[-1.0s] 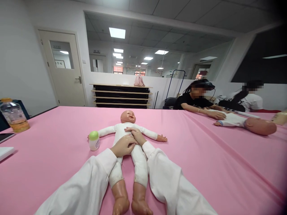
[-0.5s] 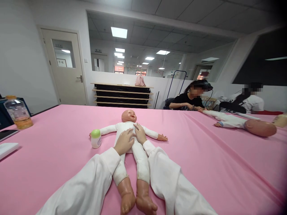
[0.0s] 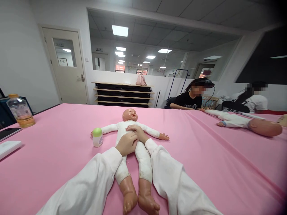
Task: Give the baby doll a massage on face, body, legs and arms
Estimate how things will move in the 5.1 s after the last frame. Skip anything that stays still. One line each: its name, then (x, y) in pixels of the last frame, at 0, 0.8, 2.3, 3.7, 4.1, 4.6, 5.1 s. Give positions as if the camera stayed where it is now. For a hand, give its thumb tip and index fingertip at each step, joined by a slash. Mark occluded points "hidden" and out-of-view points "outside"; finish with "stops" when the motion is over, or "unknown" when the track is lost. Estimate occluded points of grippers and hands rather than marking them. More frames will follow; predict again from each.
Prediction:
left hand: (136, 139)/(137, 141) (125, 134)/(129, 132) (133, 141)/(140, 142) (128, 134)/(130, 137) (134, 141)/(139, 141) (126, 132)/(129, 129) (132, 141)/(138, 143)
right hand: (133, 131)/(126, 131) (142, 129)/(138, 129) (134, 130)/(128, 128) (138, 129)/(133, 128) (131, 128)/(127, 126) (141, 129)/(138, 125) (129, 135)/(124, 131)

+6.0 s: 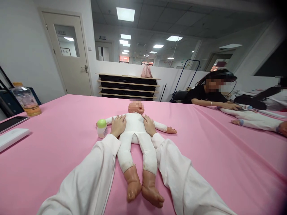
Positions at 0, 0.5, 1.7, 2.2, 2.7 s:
left hand: (125, 120)/(126, 116) (123, 122)/(124, 116) (121, 122)/(122, 116) (123, 125)/(123, 121) (119, 130)/(118, 125)
right hand: (145, 119)/(141, 116) (148, 122)/(144, 117) (148, 121)/(145, 118) (150, 124)/(147, 119) (156, 133)/(159, 126)

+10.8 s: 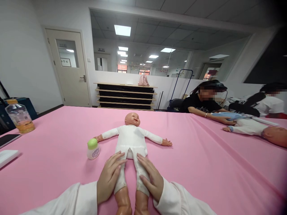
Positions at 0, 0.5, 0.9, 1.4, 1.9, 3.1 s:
left hand: (119, 167)/(126, 162) (123, 180)/(130, 184) (125, 186)/(134, 181) (127, 184)/(136, 184) (127, 184)/(137, 184) (126, 181)/(132, 185)
right hand: (141, 176)/(137, 160) (140, 197)/(130, 192) (138, 199)/(127, 186) (138, 192)/(130, 188) stops

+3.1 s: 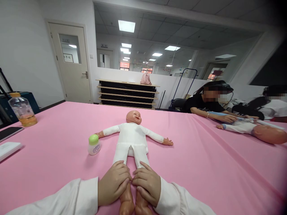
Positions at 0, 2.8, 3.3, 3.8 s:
left hand: (127, 178)/(132, 182) (120, 121)/(119, 121) stops
right hand: (138, 188)/(131, 185) (145, 123)/(148, 117) (143, 123)/(144, 119) (144, 122)/(144, 118)

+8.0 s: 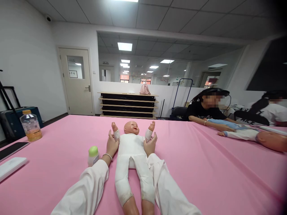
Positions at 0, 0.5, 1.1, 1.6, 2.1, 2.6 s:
left hand: (118, 138)/(110, 130) (116, 153)/(113, 143) (113, 164)/(111, 150) (117, 131)/(115, 128) (120, 133)/(120, 131) (120, 133)/(121, 130)
right hand: (146, 140)/(155, 133) (148, 151)/(157, 141) (150, 159)/(156, 149) (151, 128)/(153, 129) (144, 132)/(143, 130) (145, 132)/(145, 131)

